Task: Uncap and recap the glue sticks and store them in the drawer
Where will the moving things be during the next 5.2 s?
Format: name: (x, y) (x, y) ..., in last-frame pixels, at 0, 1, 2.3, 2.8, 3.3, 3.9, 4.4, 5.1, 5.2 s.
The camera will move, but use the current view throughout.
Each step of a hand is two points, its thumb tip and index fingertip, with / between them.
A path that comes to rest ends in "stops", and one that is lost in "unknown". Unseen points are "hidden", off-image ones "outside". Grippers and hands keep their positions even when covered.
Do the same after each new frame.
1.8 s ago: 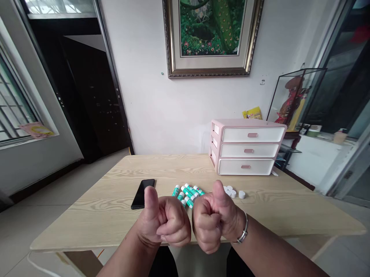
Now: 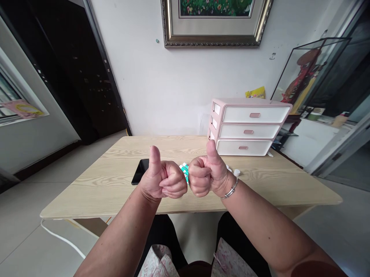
left hand: (151, 144)/(160, 182) (150, 148)/(158, 185) (135, 146)/(150, 185) (134, 144)/(149, 183) (135, 144)/(149, 183) (166, 158)/(161, 181) (170, 188)/(167, 192) (178, 193)/(175, 190) (177, 193)/(174, 190)
right hand: (210, 137)/(209, 171) (214, 141)/(211, 174) (234, 134)/(223, 170) (229, 133)/(223, 166) (231, 132)/(223, 167) (219, 147)/(222, 165) (223, 180)/(223, 177) (220, 178)/(221, 172) (220, 178)/(221, 173)

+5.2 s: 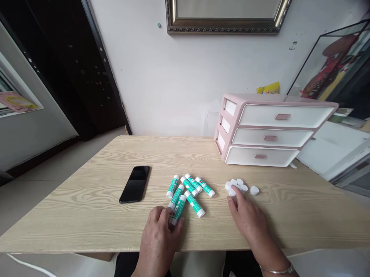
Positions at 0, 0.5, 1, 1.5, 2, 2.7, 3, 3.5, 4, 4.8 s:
green and white glue stick: (178, 209) (176, 215) (181, 212) (184, 242) (193, 264) outside outside (165, 267) (151, 192) (159, 182)
white glue stick cap: (232, 192) (235, 198) (235, 200) (222, 226) (208, 246) (200, 272) (189, 274) (166, 256) (154, 182) (161, 178)
left hand: (177, 217)/(173, 212) (173, 221)/(172, 222) (179, 217)/(177, 215) (188, 245)/(185, 239) (196, 271)/(195, 259) (197, 270)/(206, 276) (189, 257)/outside (166, 240)/(169, 270) (154, 192)/(151, 181) (154, 188)/(157, 179)
right hand: (231, 197)/(232, 188) (232, 198)/(232, 196) (231, 199)/(231, 200) (225, 224)/(215, 214) (214, 243)/(205, 226) outside/(194, 249) (217, 242)/(208, 224) (225, 214)/(219, 208) (222, 217)/(216, 211) (220, 220)/(214, 216)

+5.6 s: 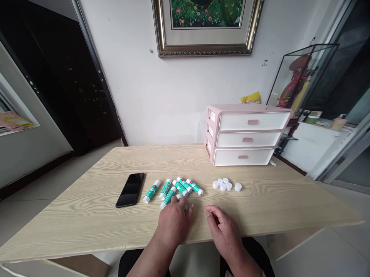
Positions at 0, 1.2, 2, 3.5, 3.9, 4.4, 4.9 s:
green and white glue stick: (184, 204) (175, 217) (183, 230) hidden (143, 185) (148, 187) (147, 191)
white glue stick cap: (223, 187) (213, 196) (191, 223) hidden (147, 178) (151, 183) (152, 184)
left hand: (189, 205)/(186, 201) (178, 218)/(183, 215) (187, 235)/(194, 229) unknown
right hand: (209, 212)/(205, 210) (213, 194)/(214, 193) (191, 228)/(188, 218) (213, 207)/(209, 207) (212, 209)/(208, 208) (210, 210)/(207, 211) (211, 211)/(207, 211)

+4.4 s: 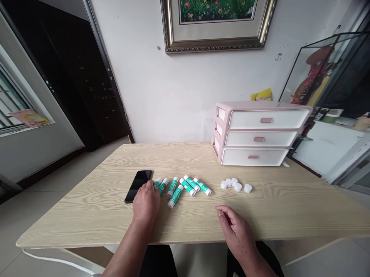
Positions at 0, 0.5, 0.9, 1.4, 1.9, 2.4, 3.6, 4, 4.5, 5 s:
green and white glue stick: (172, 187) (172, 187) (172, 187) (174, 184) (165, 187) (167, 197) (174, 201) (160, 204) (157, 206) (157, 206)
white glue stick cap: (224, 185) (224, 185) (224, 185) (224, 185) (224, 184) (225, 186) (179, 196) (161, 194) (156, 199) (156, 199)
left hand: (154, 187)/(154, 185) (163, 186)/(163, 187) (176, 185)/(174, 190) (175, 187)/(175, 184) (168, 188)/(169, 182) (172, 195)/(172, 185) (178, 205)/(185, 201) (158, 189)/(170, 205) (155, 190)/(163, 206) (156, 190)/(163, 206)
right hand: (219, 211)/(215, 211) (220, 212)/(215, 212) (220, 212)/(215, 213) (222, 204)/(219, 202) (224, 187)/(223, 181) (224, 186)/(224, 185) (179, 201)/(174, 191) (196, 201)/(194, 187) (214, 202)/(212, 195) (214, 202)/(211, 198)

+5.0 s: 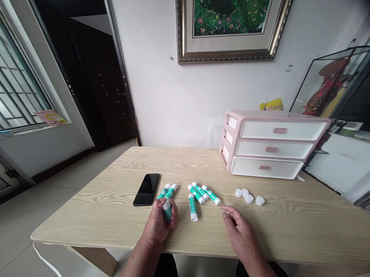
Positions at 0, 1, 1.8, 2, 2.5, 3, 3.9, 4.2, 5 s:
green and white glue stick: (167, 212) (177, 195) (172, 200) stops
green and white glue stick: (196, 194) (196, 194) (196, 194) (196, 194) (196, 194) (196, 194) (196, 194) (196, 194) (204, 187)
green and white glue stick: (200, 190) (200, 190) (200, 190) (200, 190) (200, 190) (200, 190) (200, 190) (200, 190) (214, 179)
white glue stick cap: (166, 205) (178, 190) stops
white glue stick cap: (238, 192) (238, 192) (238, 192) (238, 192) (237, 192) (233, 190) (199, 203) (191, 205) (188, 199)
left hand: (166, 195)/(172, 212) (174, 200)/(174, 192) (196, 205)/(191, 204) (195, 205)/(190, 203) (188, 204)/(187, 203) (190, 207)/(192, 206) (198, 208)/(202, 213) (192, 201)/(194, 220) (190, 197)/(191, 212)
right hand: (224, 213)/(220, 208) (222, 213)/(217, 213) (225, 214)/(220, 210) (228, 210)/(223, 205) (239, 195)/(233, 188) (231, 190)/(228, 184) (201, 208)/(196, 197) (208, 209)/(204, 198) (208, 193)/(201, 186)

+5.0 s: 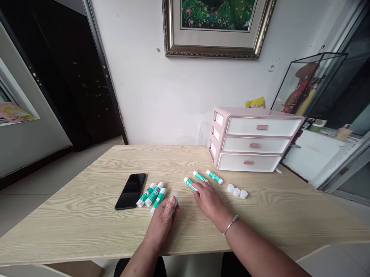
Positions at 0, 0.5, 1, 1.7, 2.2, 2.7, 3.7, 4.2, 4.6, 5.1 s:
green and white glue stick: (173, 205) (170, 199) (165, 202) stops
green and white glue stick: (191, 185) (194, 187) (193, 188) (183, 202) (185, 202) (186, 201) (178, 210) (174, 211) (174, 211) (188, 201)
green and white glue stick: (200, 177) (211, 172) stops
white glue stick cap: (174, 199) (171, 192) (168, 192) stops
white glue stick cap: (230, 189) (230, 189) (230, 189) (224, 187) (219, 186) (193, 193) (179, 200) (175, 203) (174, 204) (189, 196)
left hand: (176, 197)/(178, 212) (169, 203)/(168, 195) (189, 202)/(186, 215) (191, 198)/(190, 199) (191, 203)/(191, 205) (194, 203)/(196, 195) (176, 195)/(183, 213) (175, 196)/(179, 215) (173, 195)/(178, 215) (189, 200)/(192, 197)
right hand: (195, 190)/(189, 184) (199, 193)/(196, 190) (199, 190)/(197, 188) (227, 187)/(223, 181) (218, 185)/(213, 178) (195, 192)/(191, 185) (199, 194)/(199, 180) (197, 193)/(195, 184) (195, 196)/(192, 190) (186, 201)/(185, 199)

